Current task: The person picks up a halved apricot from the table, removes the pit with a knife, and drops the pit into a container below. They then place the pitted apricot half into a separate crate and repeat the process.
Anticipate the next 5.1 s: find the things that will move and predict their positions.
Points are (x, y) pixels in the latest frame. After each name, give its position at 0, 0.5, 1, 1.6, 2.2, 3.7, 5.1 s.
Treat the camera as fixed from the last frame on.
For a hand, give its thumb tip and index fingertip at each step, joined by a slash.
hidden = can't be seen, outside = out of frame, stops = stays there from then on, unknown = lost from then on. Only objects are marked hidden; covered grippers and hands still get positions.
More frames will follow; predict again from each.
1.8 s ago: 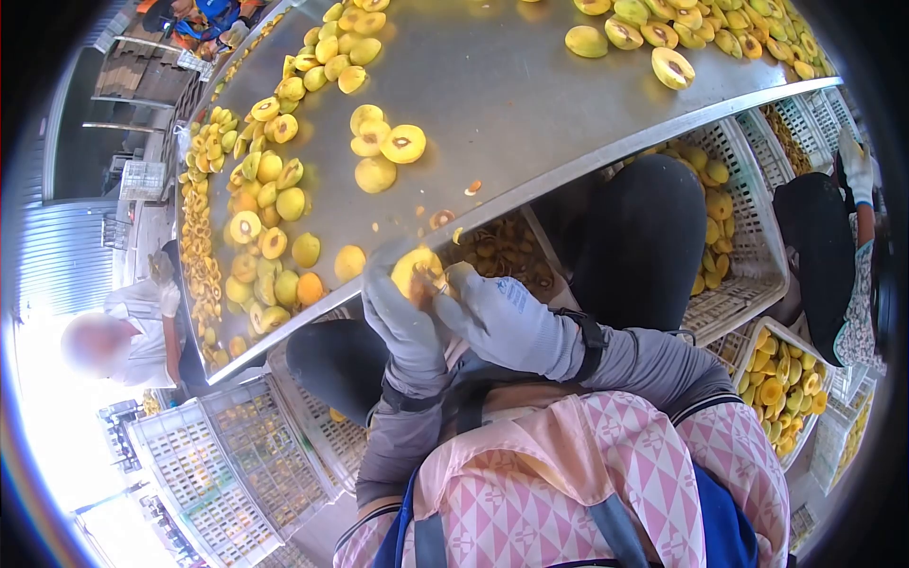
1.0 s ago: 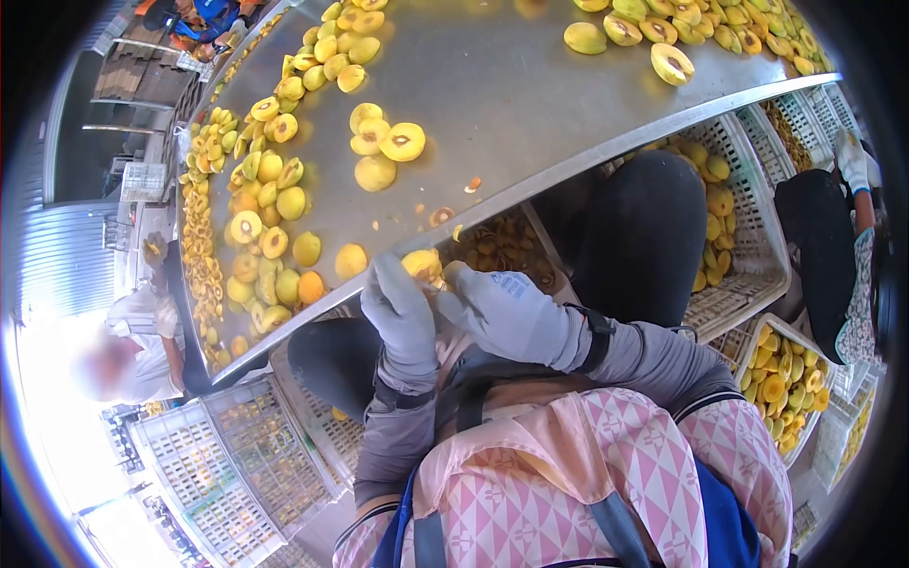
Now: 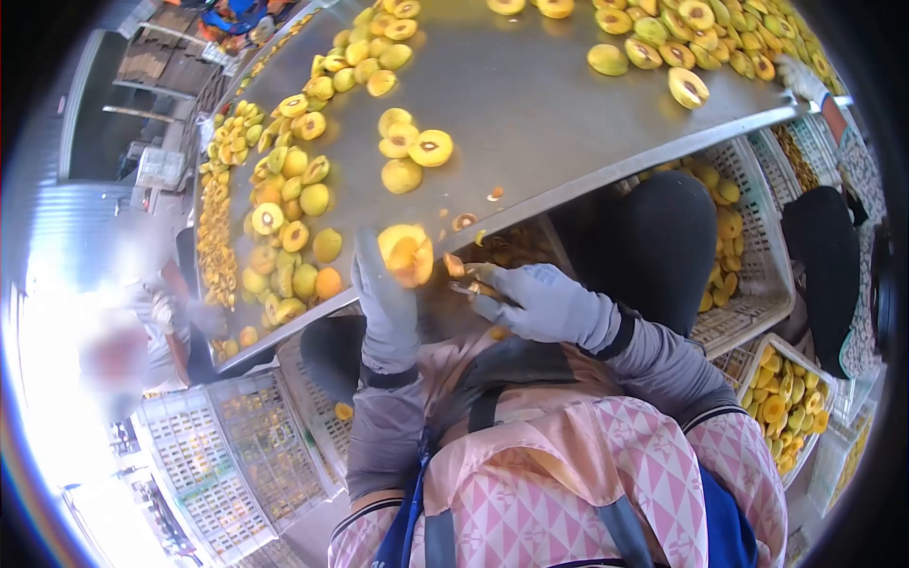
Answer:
small pitting knife: (469, 287) (470, 317) (471, 311) (464, 301) (466, 304) (443, 294) (456, 286)
greenish-yellow apricot half: (315, 169) (315, 169) (315, 169) (315, 169) (341, 150) (414, 272) (441, 268)
left hand: (406, 257)/(376, 237) (272, 331)/(265, 320) (324, 225)/(318, 220) (305, 188)/(282, 177) (334, 169)/(324, 157) (431, 268)/(417, 245) (415, 257)/(435, 239)
right hand: (483, 307)/(486, 283) (483, 329)/(485, 311) (476, 326)/(487, 303) (473, 315)/(476, 293) (481, 319)/(476, 295) (458, 328)/(451, 297) (474, 319)/(450, 297)

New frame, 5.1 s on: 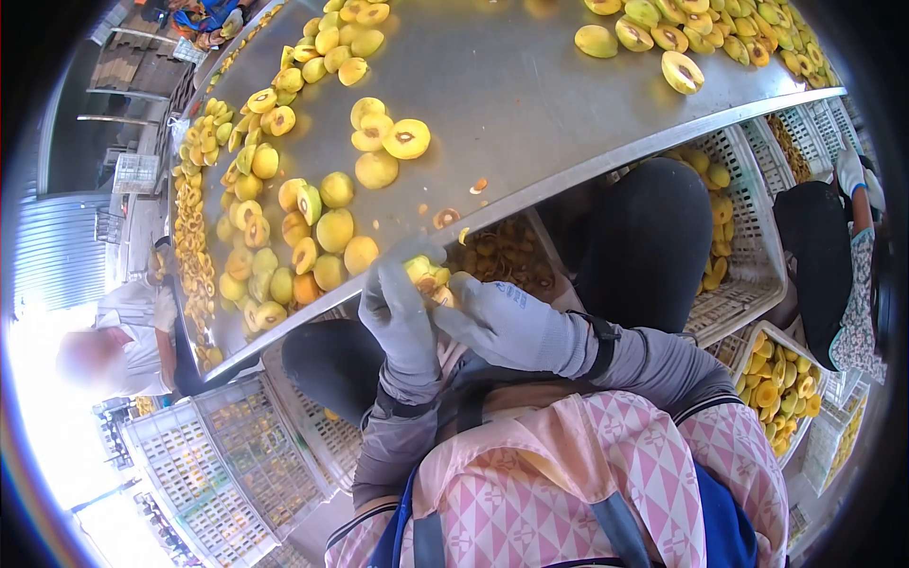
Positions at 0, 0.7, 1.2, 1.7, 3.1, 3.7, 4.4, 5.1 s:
small pitting knife: (440, 294) (448, 284) (452, 307) (452, 312) (437, 274) (441, 290) (448, 299) (453, 309)
greenish-yellow apricot half: (423, 274) (434, 268) (301, 365) hidden hidden hidden hidden hidden
green-skinned apricot half: (308, 204) (308, 204) (308, 204) (308, 204) (411, 270) (423, 276) (438, 278) (392, 308)
left hand: (394, 265)/(415, 244) (411, 256)/(429, 239) (278, 355)/(285, 335) (276, 241)/(264, 221) (406, 267)/(375, 242) (381, 258)/(401, 243) (416, 257)/(432, 249) (382, 286)/(385, 269)
right hand: (462, 328)/(435, 307) (449, 303)/(449, 309) (466, 322)/(480, 307) (465, 324)/(475, 310) (450, 307)/(454, 283) (455, 321)/(455, 289) (450, 313)/(450, 303) (461, 327)/(460, 321)

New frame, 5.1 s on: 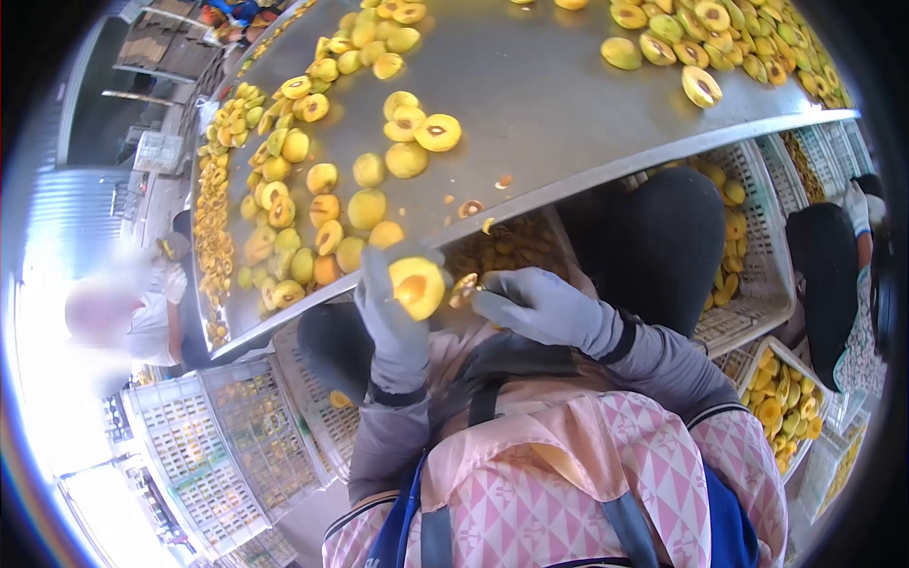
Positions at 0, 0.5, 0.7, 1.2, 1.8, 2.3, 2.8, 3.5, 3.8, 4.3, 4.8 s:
small pitting knife: (474, 291) (472, 304) (472, 298) (443, 248) (463, 258) (469, 260) (470, 279) (464, 302) (465, 289) (448, 253) (466, 246)
yellow apricot half: (328, 237) (328, 237) (327, 234) (400, 236) (441, 245) (451, 245) (458, 249) hidden hidden hidden hidden
bruised orange apricot half: (324, 210) (324, 210) (324, 210) (324, 210) (324, 210) (324, 210) (324, 210) (324, 210) (329, 192) (410, 246) (433, 250)
left hand: (408, 263)/(411, 249) (274, 290)/(267, 284) (323, 237)/(312, 234) (407, 239)/(407, 209) (432, 249)/(406, 223) (430, 231)/(437, 219) (481, 255)/(440, 212) (278, 293)/(271, 281) (340, 198)/(326, 176) (429, 244)/(402, 215) (426, 243)/(423, 220)
right hand: (481, 308)/(479, 305) (488, 316)/(488, 297) (488, 315)/(487, 288) (455, 277)/(452, 251) (469, 285)/(480, 271) (477, 273)/(492, 267) (484, 280)/(481, 299) (484, 318)/(482, 295) (477, 306)/(483, 286) (469, 282)/(453, 259) (475, 274)/(480, 257)

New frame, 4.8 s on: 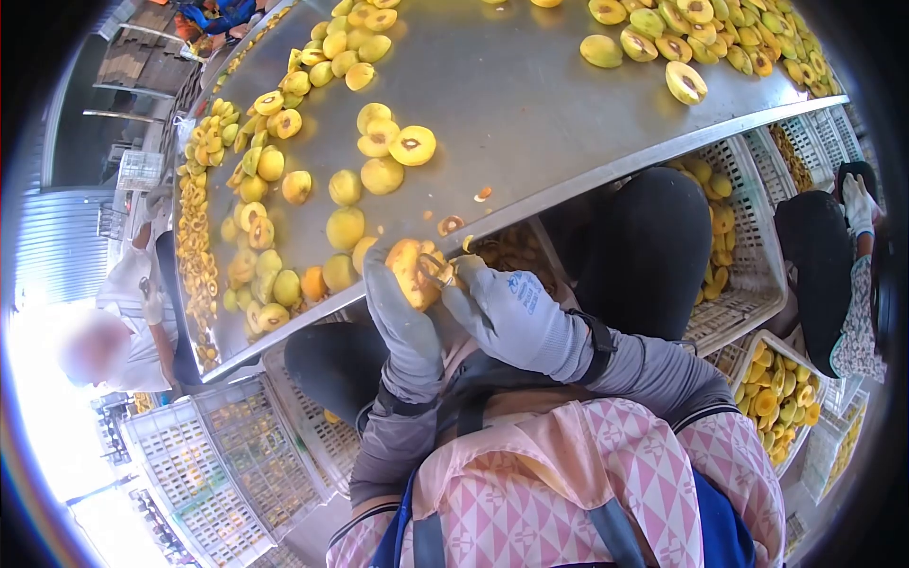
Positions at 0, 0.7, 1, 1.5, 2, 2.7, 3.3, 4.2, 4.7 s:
small pitting knife: (445, 271) (452, 270) (446, 276) (446, 279) (447, 297) (445, 300) (448, 304) (426, 324) (429, 323)
bruised orange apricot half: (412, 273) (431, 274) (416, 271) (424, 277) (426, 287) (427, 283) (431, 289) (419, 298) (427, 299)
left hand: (404, 269)/(400, 244) (434, 292)/(428, 241) (373, 265)/(397, 243) (443, 268)/(409, 241) (427, 270)/(415, 251) (426, 276)/(410, 253) (392, 277)/(415, 267) (384, 287)/(416, 275) (397, 287)/(420, 281)
right hand: (455, 300)/(460, 282) (459, 294)/(464, 262) (455, 301)/(462, 283) (454, 303)/(460, 296) (458, 325)/(457, 308) (455, 324)/(447, 305) (464, 328)/(449, 304) (428, 342)/(436, 352) (433, 329)/(432, 339)

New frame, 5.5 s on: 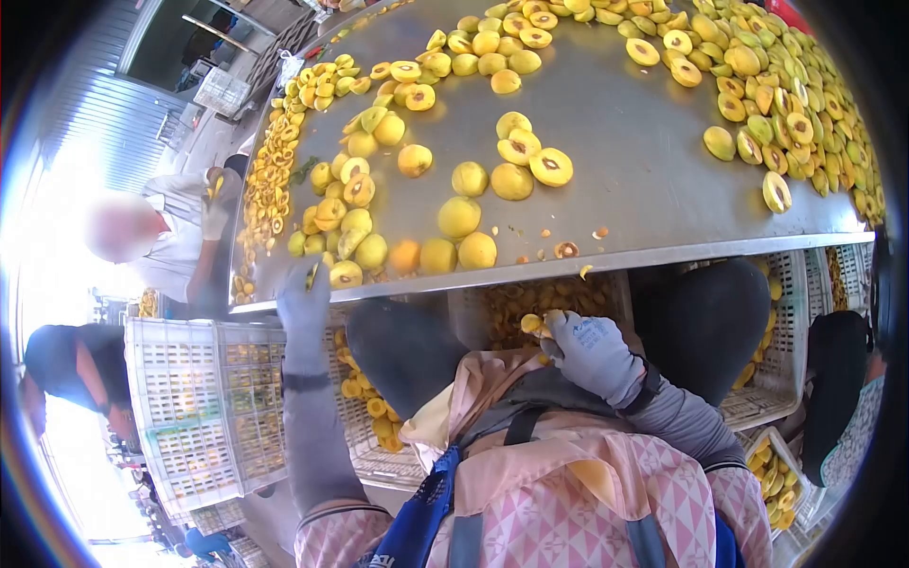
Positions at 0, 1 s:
left hand: (322, 270)/(316, 261) (470, 223)/(460, 189)

